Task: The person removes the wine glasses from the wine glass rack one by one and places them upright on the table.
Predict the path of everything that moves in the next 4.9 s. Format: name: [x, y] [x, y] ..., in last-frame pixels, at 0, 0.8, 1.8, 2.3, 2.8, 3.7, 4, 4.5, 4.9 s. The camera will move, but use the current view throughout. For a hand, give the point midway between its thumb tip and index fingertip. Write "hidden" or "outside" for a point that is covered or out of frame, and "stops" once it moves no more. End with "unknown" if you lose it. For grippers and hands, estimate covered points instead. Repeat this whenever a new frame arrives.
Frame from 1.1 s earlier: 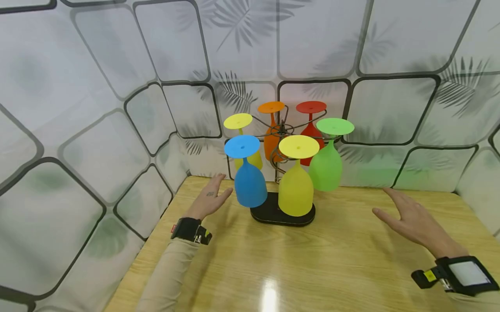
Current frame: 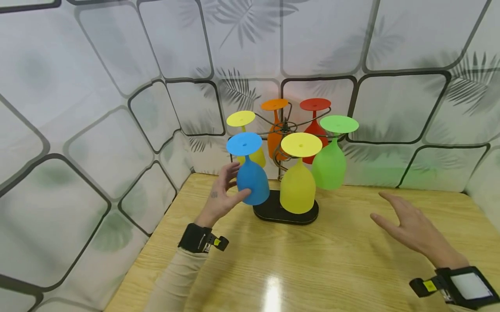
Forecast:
blue plastic wine glass: [251, 174] [248, 172] [255, 168] [261, 170] [263, 176] [264, 194] [272, 204] [288, 216] [298, 223]
left hand: [245, 175] [245, 175] [252, 172] [258, 173] [260, 178] [260, 197] [268, 206] [281, 217] [293, 221]
right hand: [375, 203] [365, 211] [351, 216] [348, 217] [341, 220] [322, 233] [311, 241] [305, 252] [311, 251]

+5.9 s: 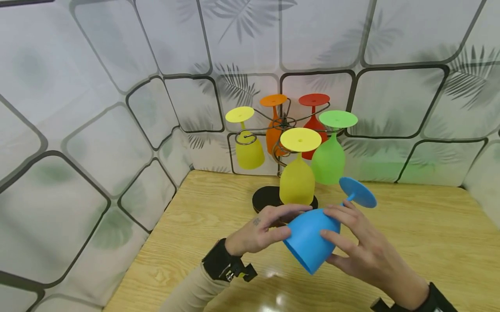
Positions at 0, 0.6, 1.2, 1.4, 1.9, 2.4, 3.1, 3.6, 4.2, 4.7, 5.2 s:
blue plastic wine glass: [321, 231] [329, 222] [330, 223] [328, 228] [325, 231] [323, 234] [322, 238] stops
left hand: [303, 217] [312, 219] [315, 216] [315, 220] [316, 221] [313, 224] [310, 226] [284, 194] [294, 181] [294, 185] [288, 186]
right hand: [321, 246] [338, 227] [334, 225] [333, 228] [331, 230] [327, 231] [326, 231] [326, 228] [319, 207] [313, 208] [308, 208]

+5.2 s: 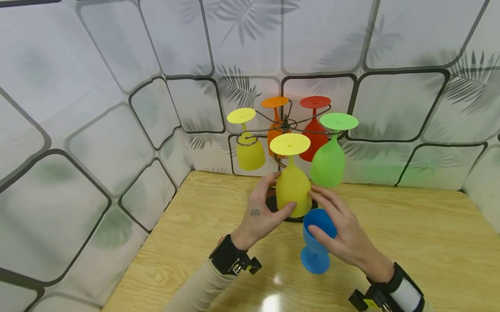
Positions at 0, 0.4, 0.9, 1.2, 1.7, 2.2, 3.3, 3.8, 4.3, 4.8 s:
yellow plastic wine glass: [293, 179] [293, 176] [301, 174] [305, 176] [309, 177] [311, 184] [326, 199] [342, 198] [349, 196] [350, 201]
left hand: [289, 188] [289, 183] [295, 180] [300, 182] [303, 182] [303, 186] [313, 191] [315, 192] [318, 193] [323, 194]
right hand: [307, 210] [307, 206] [313, 202] [319, 202] [329, 199] [331, 198] [329, 210] [346, 205] [355, 200] [349, 198]

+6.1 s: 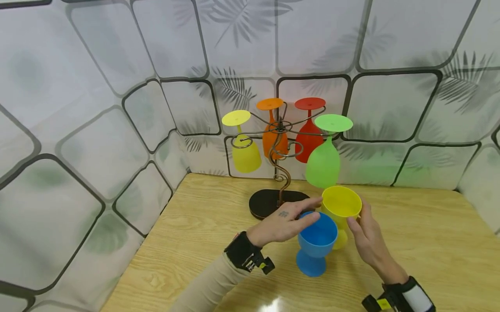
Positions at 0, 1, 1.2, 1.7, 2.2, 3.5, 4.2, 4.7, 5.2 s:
left hand: [321, 205] [322, 212] [322, 212] [313, 201] [306, 176] [312, 170] [309, 173] stops
right hand: [349, 205] [350, 211] [349, 211] [355, 200] [345, 172] [332, 162] [327, 165] [322, 162] [321, 158]

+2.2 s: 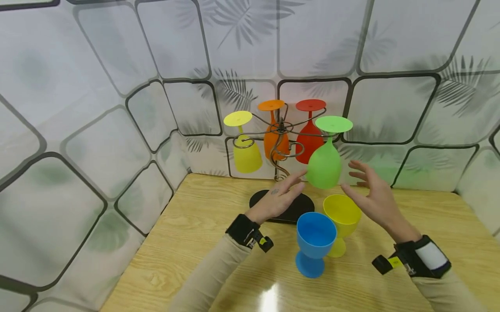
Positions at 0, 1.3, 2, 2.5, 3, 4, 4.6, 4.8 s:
left hand: [306, 177] [312, 170] [309, 174] [306, 175] [306, 173] [308, 167] [316, 169] [318, 170]
right hand: [345, 173] [332, 163] [327, 165] [322, 163] [321, 158] [323, 155] [331, 157] [334, 159]

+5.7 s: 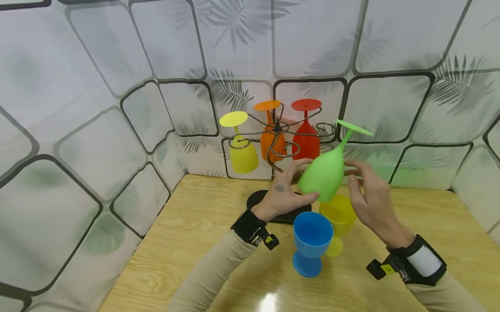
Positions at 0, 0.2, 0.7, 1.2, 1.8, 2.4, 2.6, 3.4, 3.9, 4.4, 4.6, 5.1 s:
green plastic wine glass: [328, 167] [328, 168] [335, 171] [338, 172] [348, 178] [357, 178] [357, 178] [358, 180] [355, 182] [353, 186] [353, 189] [350, 193]
left hand: [315, 178] [314, 177] [317, 177] [319, 180] [319, 181] [320, 180] [323, 181] [332, 179] [334, 180] [334, 183] [334, 186] [333, 190]
right hand: [346, 169] [342, 176] [330, 190] [331, 192] [336, 195] [353, 186] [358, 184] [363, 178] [359, 178] [360, 179] [360, 181] [358, 185]

